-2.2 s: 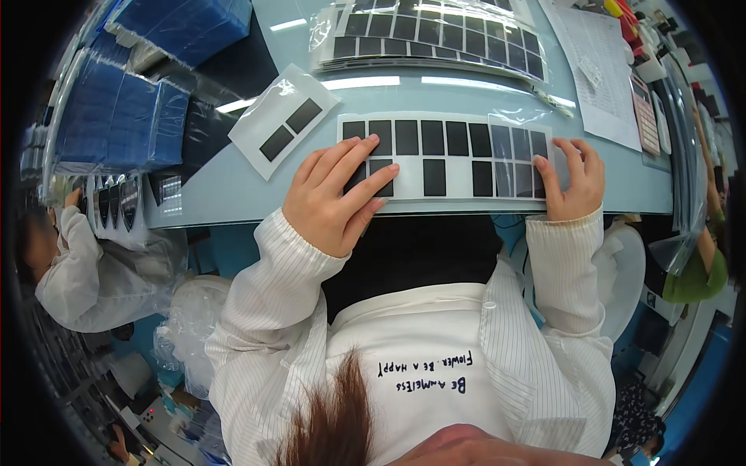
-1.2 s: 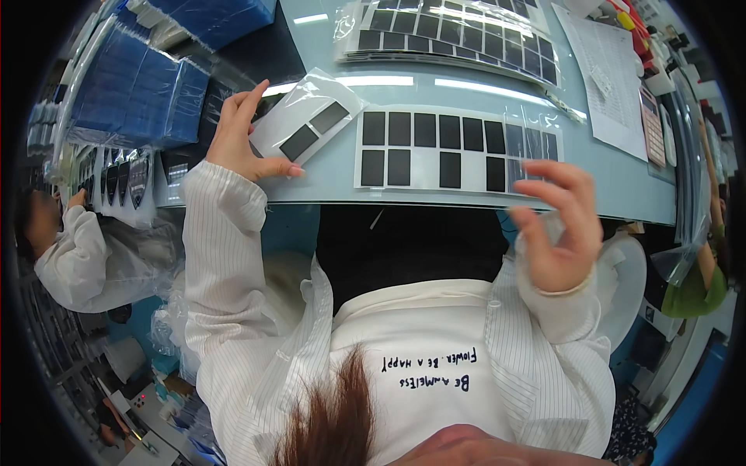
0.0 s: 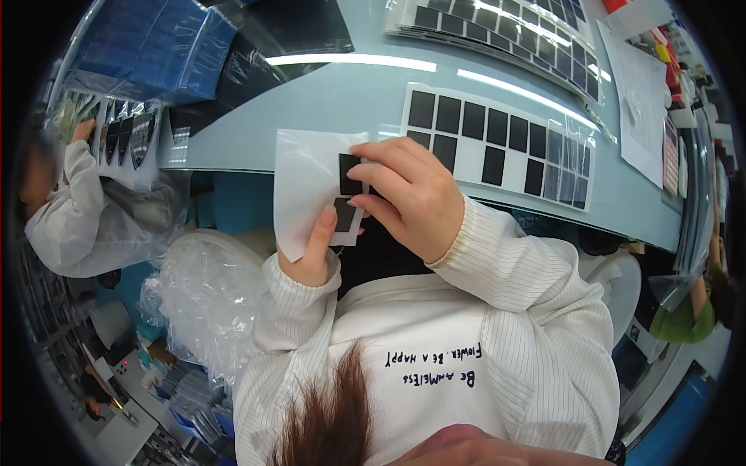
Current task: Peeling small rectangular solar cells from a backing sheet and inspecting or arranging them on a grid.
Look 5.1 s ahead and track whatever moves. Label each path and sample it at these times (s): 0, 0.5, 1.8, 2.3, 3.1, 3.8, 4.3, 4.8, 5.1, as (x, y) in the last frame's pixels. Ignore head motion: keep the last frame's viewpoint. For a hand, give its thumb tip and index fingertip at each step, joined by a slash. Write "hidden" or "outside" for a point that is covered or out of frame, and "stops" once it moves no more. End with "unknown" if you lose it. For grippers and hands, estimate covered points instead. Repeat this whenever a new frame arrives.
small white backing sheet: (318, 190) (348, 198) (358, 171) (399, 168) (357, 160) (355, 171) (148, 293) (587, 206) hidden
small black rectangular cell: (350, 174) (406, 195) (466, 159) stops
small black rectangular cell: (343, 214) (378, 233) (381, 210) (438, 213) (510, 171) stops
left hand: (329, 209)/(337, 185) (360, 222)/(370, 187) (348, 198)/(367, 171) (402, 197)/(417, 171) (341, 190)/(346, 157) (355, 204)/(356, 171) (153, 300)/(143, 291) (485, 237)/(506, 230) (479, 175)/(502, 169)
right hand: (362, 202)/(363, 175) (413, 231)/(421, 192) (468, 195)/(476, 164) (435, 237)/(453, 180) (511, 191)/(521, 162) (528, 189)/(535, 174) (542, 185)/(542, 176) (612, 236)/(620, 229) (631, 280)/(640, 282)

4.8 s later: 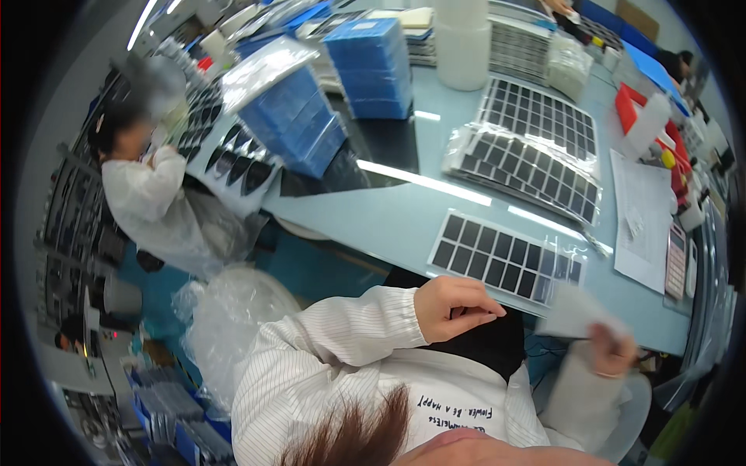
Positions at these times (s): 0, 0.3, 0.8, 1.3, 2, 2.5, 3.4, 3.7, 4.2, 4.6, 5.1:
small black rectangular cell: (478, 264) (478, 264) (478, 264) (477, 269) (476, 275) (491, 241) (511, 186) (507, 181) stops
small black rectangular cell: (511, 278) (511, 278) (511, 278) (510, 283) (508, 290) (523, 254) (541, 196) stops
two-row sheet of black cells: (504, 260) (504, 260) (501, 268) (505, 268) (493, 275) (530, 170) (527, 186) (530, 185) (524, 178) stops
left hand: (478, 316)/(494, 312) (479, 271)/(495, 268) (435, 255)/(457, 238) (430, 254)/(438, 214) (451, 307)/(458, 240) (431, 149)/(436, 135) (475, 204)/(508, 152) (470, 206)/(505, 151) (487, 130)/(492, 119) (495, 130)/(499, 128) (486, 123)/(490, 115)
right hand: (601, 337)/(607, 329) (626, 382)/(636, 384) (600, 328)/(612, 312) (455, 305)/(480, 268) (497, 320)/(525, 273) (570, 225)/(563, 209) (556, 245)/(571, 184) (563, 242)/(573, 186) (602, 167)/(608, 152) (590, 146)/(600, 155) (601, 139)/(603, 150)

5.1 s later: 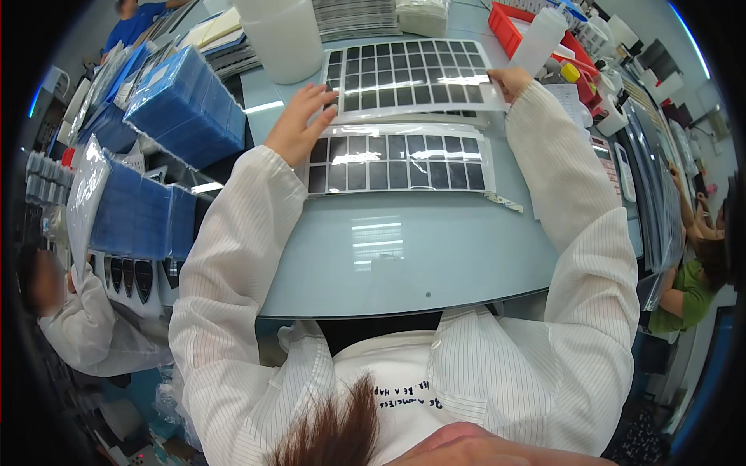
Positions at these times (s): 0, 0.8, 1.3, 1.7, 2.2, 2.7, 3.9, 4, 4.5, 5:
white grid sheet of black cells: (410, 77) (391, 307) (397, 311) (387, 312) (380, 309) (380, 310) (387, 315) (388, 316) (393, 283) (393, 283)
cut two-row strip of black cells: hidden hidden hidden hidden hidden hidden hidden hidden (388, 370) (480, 282)
small knife with white taped handle: (504, 202) (504, 202) (499, 199) (385, 295) (332, 320) (331, 324) (425, 317) (457, 311) (517, 323) (576, 290)
left hand: (335, 111)/(339, 96) (324, 322)/(329, 309) (333, 334)/(340, 327) (334, 333)/(341, 330) (334, 328)/(346, 326) (335, 328)/(345, 326) (327, 329)/(335, 333) (321, 329)/(329, 335) (341, 380)/(344, 373) (382, 327)/(393, 306)
right hand: (484, 71)/(489, 81) (512, 258)/(506, 243) (516, 201)/(511, 189) (436, 286)/(413, 279) (366, 314)/(349, 304) (372, 321)/(347, 316) (481, 321)/(447, 308) (506, 317)/(478, 301) (520, 322)/(527, 304) (549, 284)/(553, 275)

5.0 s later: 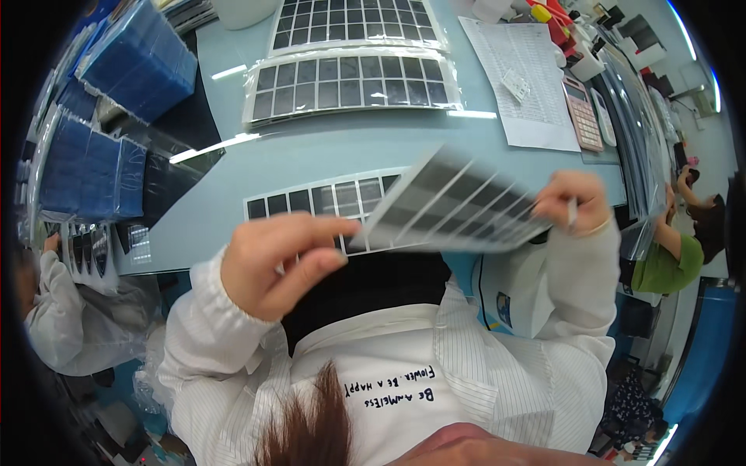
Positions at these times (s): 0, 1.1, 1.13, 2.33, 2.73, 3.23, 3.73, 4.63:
white grid sheet of black cells: (338, 210) (338, 210) (338, 210) (359, 81) (353, 82) stops
cut two-row strip of black cells: (455, 210) (526, 79) stops
small knife with white taped handle: (571, 212) (482, 142) (482, 140) (461, 61) (474, 63) (447, 41) (448, 46) (441, 45)
left hand: (335, 255)/(348, 229) (361, 92)/(353, 70) (366, 129)/(360, 93) (294, 50)/(291, 25) (319, 35)/(303, 10) (303, 27)/(275, 13) (297, 10)/(277, 8) (306, 58)/(311, 21)
right hand: (536, 211)/(540, 203) (462, 148)/(462, 141) (460, 148)/(460, 140) (440, 74)/(447, 62) (444, 65)/(455, 58) (437, 37)/(441, 34) (431, 43)/(444, 36) (438, 40)/(438, 34)

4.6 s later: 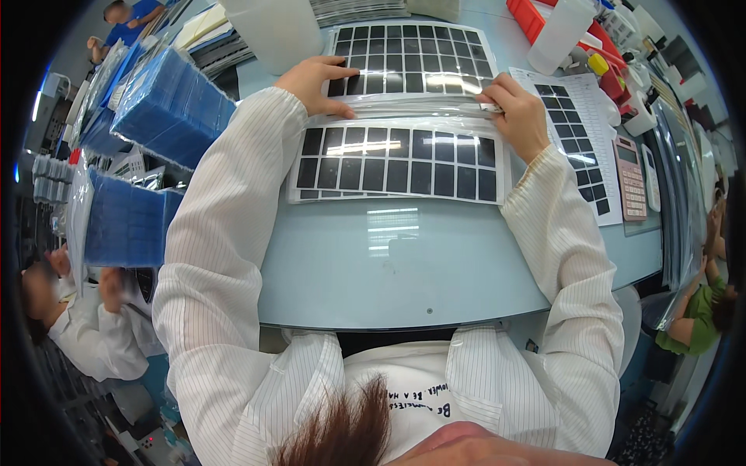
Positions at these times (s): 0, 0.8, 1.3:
white grid sheet of black cells: (410, 62) (410, 295) (400, 308)
small knife with white taped handle: (490, 107) (556, 260) (463, 273)
left hand: (349, 116)/(353, 71) (330, 340)/(342, 330) (313, 343)/(321, 334)
right hand: (486, 100)/(487, 94) (519, 285)/(523, 247) (455, 320)/(456, 255)

